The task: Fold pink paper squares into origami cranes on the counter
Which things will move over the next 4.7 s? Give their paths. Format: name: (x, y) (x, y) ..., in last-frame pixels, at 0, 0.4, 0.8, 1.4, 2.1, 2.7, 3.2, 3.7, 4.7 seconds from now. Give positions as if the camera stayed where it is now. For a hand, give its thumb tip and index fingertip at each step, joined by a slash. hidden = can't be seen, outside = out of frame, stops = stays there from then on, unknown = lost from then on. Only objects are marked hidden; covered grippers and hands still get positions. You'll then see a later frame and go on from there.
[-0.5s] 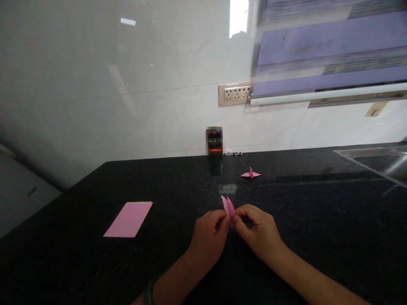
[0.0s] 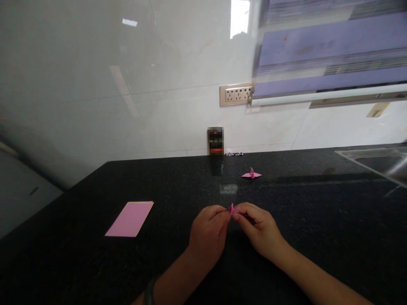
partly folded pink paper crane: (232, 211) (234, 210) (232, 214) (231, 218) (230, 217) (228, 216) (228, 212) (224, 209) (230, 218)
left hand: (227, 219)/(233, 217) (228, 220)/(234, 216) (230, 218)/(233, 217) (232, 219)/(232, 218) (230, 215)/(230, 209) (227, 215)/(227, 218) (229, 216)/(230, 228) (224, 213)/(228, 225) (229, 218)/(227, 227)
right hand: (236, 216)/(231, 218) (236, 215)/(233, 221) (235, 217)/(231, 222) (234, 217)/(233, 224) (234, 215)/(235, 222) (234, 217)/(233, 221) (237, 218)/(234, 222) (234, 223)/(224, 217) (235, 215)/(232, 205)

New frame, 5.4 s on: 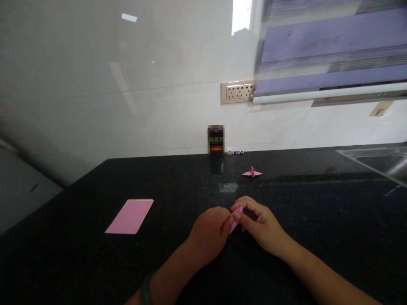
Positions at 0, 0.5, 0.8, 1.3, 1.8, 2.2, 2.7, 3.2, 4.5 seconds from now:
left hand: (232, 218)/(230, 230) (227, 218)/(225, 223) (230, 216)/(229, 223) (232, 218)/(235, 222) (234, 219)/(234, 224) (235, 220)/(236, 226) (236, 220)/(237, 227) (235, 219)/(236, 225) (232, 213)/(231, 213)
right hand: (236, 213)/(232, 210) (237, 216)/(235, 219) (237, 215)/(237, 218) (237, 213)/(236, 217) (235, 216)/(235, 218) stops

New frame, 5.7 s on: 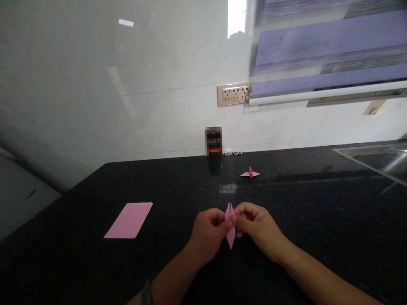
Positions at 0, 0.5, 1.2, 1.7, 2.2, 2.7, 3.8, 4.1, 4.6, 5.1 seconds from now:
partly folded pink paper crane: (230, 225) (232, 230) (235, 234) (229, 224) (229, 222) (221, 212) (228, 218) (228, 220) (230, 221) (231, 224)
left hand: (235, 220)/(231, 225) (238, 225)/(233, 229) (240, 230)/(233, 233) (232, 217)/(229, 224) (230, 217)/(230, 225) (220, 208)/(222, 214) (224, 214)/(230, 210) (227, 221)/(229, 213) (229, 214)/(232, 221) (232, 216)/(232, 221)
right hand: (230, 218)/(234, 221) (232, 219)/(238, 226) (233, 219)/(234, 222) (233, 211)/(231, 216) (226, 225)/(229, 240) (223, 228)/(231, 241) (237, 218)/(227, 217) (236, 220)/(227, 218) (235, 216)/(233, 225) (232, 214)/(235, 224)

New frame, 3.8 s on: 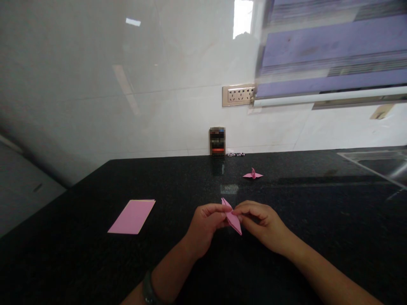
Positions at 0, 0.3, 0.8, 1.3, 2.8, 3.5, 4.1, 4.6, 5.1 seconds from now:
left hand: (228, 214)/(233, 210) (230, 220)/(232, 212) (233, 214)/(235, 220) (236, 216)/(235, 221) (230, 213)/(231, 225) (237, 217)/(241, 211) (227, 212)/(230, 220) (231, 216)/(234, 226) (232, 214)/(237, 223)
right hand: (241, 218)/(231, 216) (240, 219)/(231, 218) (238, 216)/(237, 224) (236, 213)/(238, 224) (233, 214)/(233, 222) (238, 220)/(235, 222) (239, 226)/(226, 220) (236, 226)/(229, 229) (233, 217)/(234, 221)

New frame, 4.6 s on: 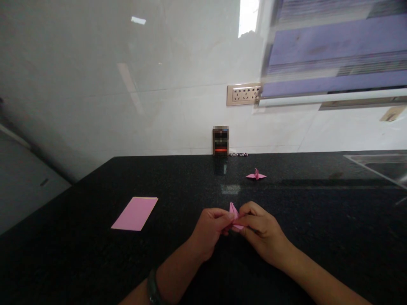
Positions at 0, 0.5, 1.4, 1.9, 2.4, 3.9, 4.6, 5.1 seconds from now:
partly folded pink paper crane: (235, 217) (235, 214) (234, 213) (232, 218) (234, 221) (240, 210) (239, 218) (238, 219)
left hand: (235, 216)/(237, 226) (236, 215)/(240, 224) (235, 212)/(237, 222) (235, 209)/(236, 224) (234, 210)/(236, 211) (237, 224)/(240, 216) (232, 220)/(240, 220) (231, 220)/(239, 220)
right hand: (240, 226)/(232, 229) (236, 217)/(238, 221) (238, 215)/(239, 222) (235, 223)/(236, 229) (236, 223)/(241, 231) (243, 215)/(243, 221) (247, 221)/(237, 212) (246, 222)/(239, 220)

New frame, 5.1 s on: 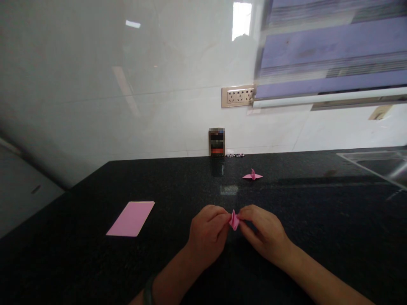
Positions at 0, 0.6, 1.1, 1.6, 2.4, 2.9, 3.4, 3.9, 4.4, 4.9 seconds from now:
partly folded pink paper crane: (234, 220) (234, 214) (232, 213) (232, 215) (240, 220) (240, 226) (228, 213) (233, 223) (234, 225) (231, 222)
left hand: (227, 222)/(235, 222) (232, 216)/(236, 218) (230, 216)/(227, 208) (234, 218)/(232, 220) (241, 226)/(238, 243) (243, 228)/(242, 243) (228, 210)/(230, 212) (231, 217)/(232, 225) (232, 216)/(230, 213) (228, 214)/(231, 213)
right hand: (242, 224)/(235, 222) (235, 221)/(231, 223) (234, 219)/(235, 223) (235, 220)/(239, 230) (234, 224)/(238, 227) (240, 212)/(241, 232) (234, 218)/(236, 226) (234, 217)/(233, 225) (237, 215)/(235, 219) (238, 218)/(233, 213)

